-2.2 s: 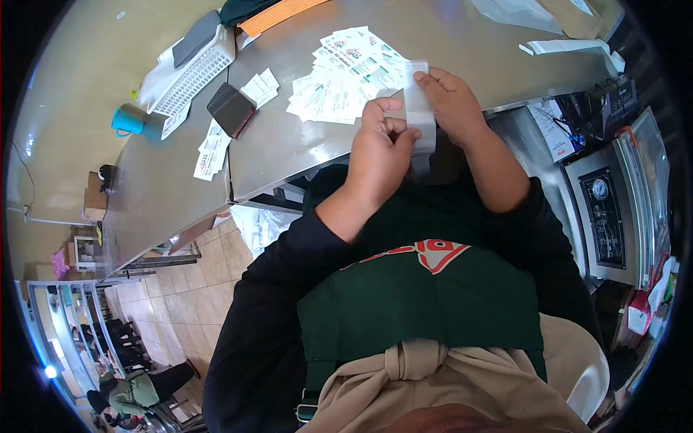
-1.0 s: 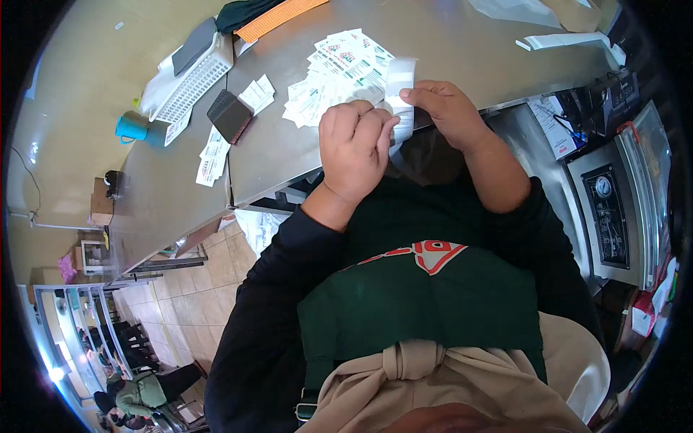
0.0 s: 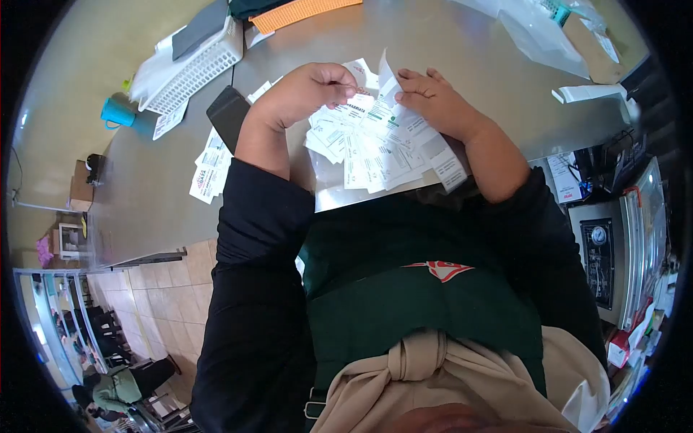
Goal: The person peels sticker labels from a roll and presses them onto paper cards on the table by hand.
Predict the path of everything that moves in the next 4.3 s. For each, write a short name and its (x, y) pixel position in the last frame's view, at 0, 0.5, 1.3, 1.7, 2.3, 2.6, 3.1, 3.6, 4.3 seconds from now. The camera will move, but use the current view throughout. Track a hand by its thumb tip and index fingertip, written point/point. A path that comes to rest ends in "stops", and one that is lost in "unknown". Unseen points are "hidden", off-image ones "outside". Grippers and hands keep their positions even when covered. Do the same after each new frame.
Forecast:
long white strip of sticker labels: (414, 123) (418, 131) (415, 127) (419, 131) (428, 116) (425, 118) (440, 117) (449, 128) (449, 133)
printed paper card: (374, 111) (374, 111) (374, 111) (377, 116) (267, 61) (180, 164) (207, 172) stops
small white sticker label: (362, 92) (379, 120) (374, 122) hidden hidden hidden hidden hidden hidden
left hand: (352, 93)/(355, 97) (367, 119)/(370, 115) (364, 124)/(337, 109) (350, 132)/(362, 82) (232, 78)/(228, 77) (159, 180)/(159, 182) (189, 173)/(174, 180) (442, 125)/(433, 111) (438, 123)/(434, 111)
right hand: (402, 96)/(390, 91) (400, 100)/(390, 90) (401, 98)/(395, 87) (403, 100)/(394, 93) (416, 79)/(402, 77) (411, 80)/(397, 81) (433, 70)/(419, 75) (437, 77)/(424, 79) (428, 83)/(416, 88)

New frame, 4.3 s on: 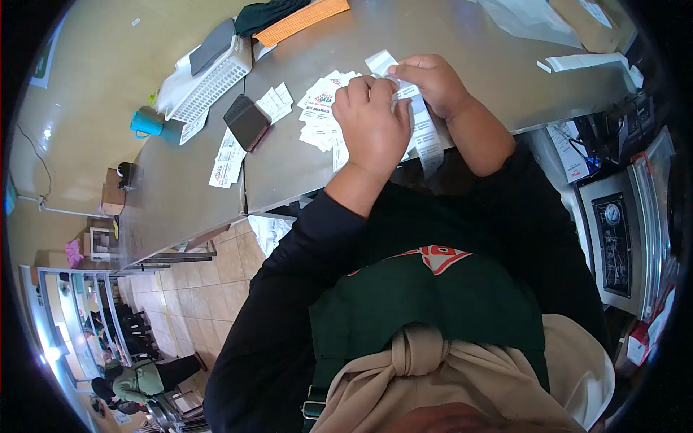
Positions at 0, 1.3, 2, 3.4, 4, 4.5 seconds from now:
long white strip of sticker labels: (418, 110) (403, 126) (404, 126) (412, 115) (402, 109) (403, 107)
printed paper card: (326, 105) (326, 105) (350, 114) (336, 106) (208, 173) (229, 158)
small white sticker label: (405, 93) (337, 118) hidden hidden hidden hidden
left hand: (403, 102)/(395, 91) (330, 116)/(328, 118) (327, 114)/(309, 105) (312, 105)/(307, 89) (192, 180)/(192, 188) (214, 150)/(199, 158)
right hand: (392, 69)/(387, 76) (378, 101)/(376, 102) (378, 102)/(377, 101) (387, 84)/(381, 87) (382, 85)/(378, 89) (386, 70)/(381, 76)

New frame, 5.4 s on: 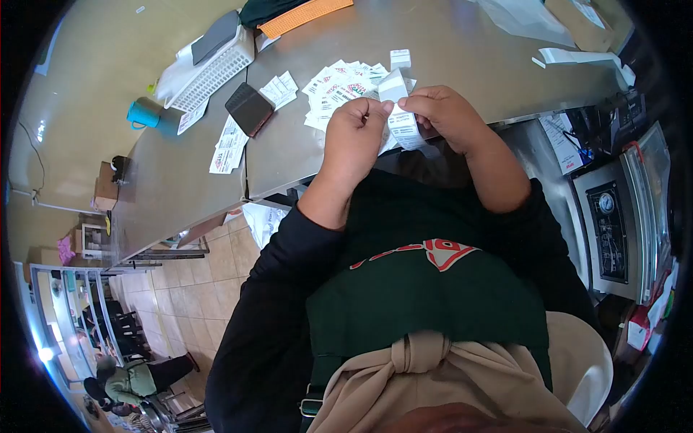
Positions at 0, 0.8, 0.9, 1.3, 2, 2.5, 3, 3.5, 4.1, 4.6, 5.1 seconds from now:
printed paper card: (360, 92) (360, 92) (360, 92) (360, 92) (360, 92) (375, 95) (365, 93) (202, 143) (214, 151) stops
small white sticker label: (396, 109) (363, 95) (350, 100) (363, 101) (368, 112) hidden hidden hidden hidden hidden hidden
left hand: (388, 107)/(385, 121) (352, 92)/(351, 96) (341, 97)/(340, 100) (356, 103)/(359, 102) (359, 110)/(352, 93) (346, 99)/(366, 71) (339, 84)/(336, 73) (193, 162)/(192, 162) (200, 166)/(200, 165) (195, 159)/(194, 157) (196, 162)/(195, 163)
right hand: (402, 100)/(407, 114) (409, 102)/(408, 118) (402, 110)/(406, 125) (398, 121)/(410, 129) (399, 121)/(409, 129) (402, 122)/(408, 128) (410, 111)/(409, 124) (405, 121)/(409, 127) stops

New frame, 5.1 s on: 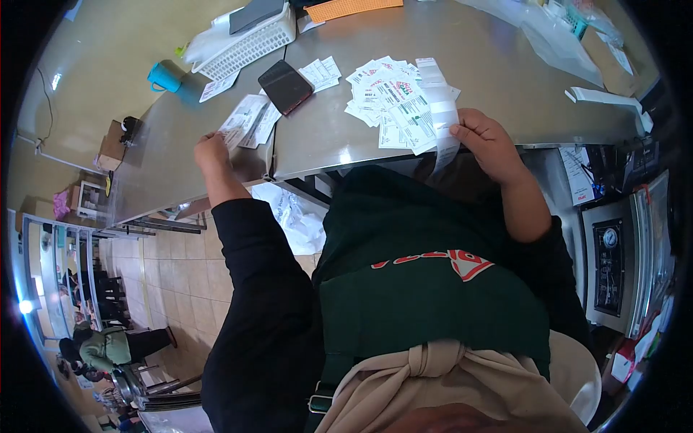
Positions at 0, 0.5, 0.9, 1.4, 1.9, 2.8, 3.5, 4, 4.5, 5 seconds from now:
long white strip of sticker labels: (444, 114) (412, 102) (307, 63) (340, 124) (334, 107) (335, 98) (483, 117) (502, 164) (496, 157) (438, 118)
printed paper card: (243, 120) (250, 103) (251, 107) (235, 107) (259, 111) (257, 108) (260, 120) stops
black smartphone: (286, 87) (286, 87) (277, 88) (278, 82) (274, 71) (285, 85) stops
small white sticker label: hidden hidden hidden hidden hidden hidden hidden (485, 195) (390, 109) (374, 100)
left hand: (218, 131)/(216, 132) (226, 120)/(227, 121) (230, 122)/(231, 121) (219, 126)/(220, 126) (239, 124)/(233, 120) (260, 125)/(266, 120) (367, 121)/(372, 105) (470, 197)/(482, 182) (377, 111)/(377, 112) (363, 96)/(362, 101)
right hand: (455, 126)/(453, 132) (377, 56)/(377, 52) (279, 117)/(306, 92) (281, 107)/(310, 87) (278, 88)/(311, 82) (291, 60)/(305, 54) (489, 142)/(472, 107) (514, 184)/(487, 165) (481, 187)/(475, 166) (418, 166)/(421, 155)

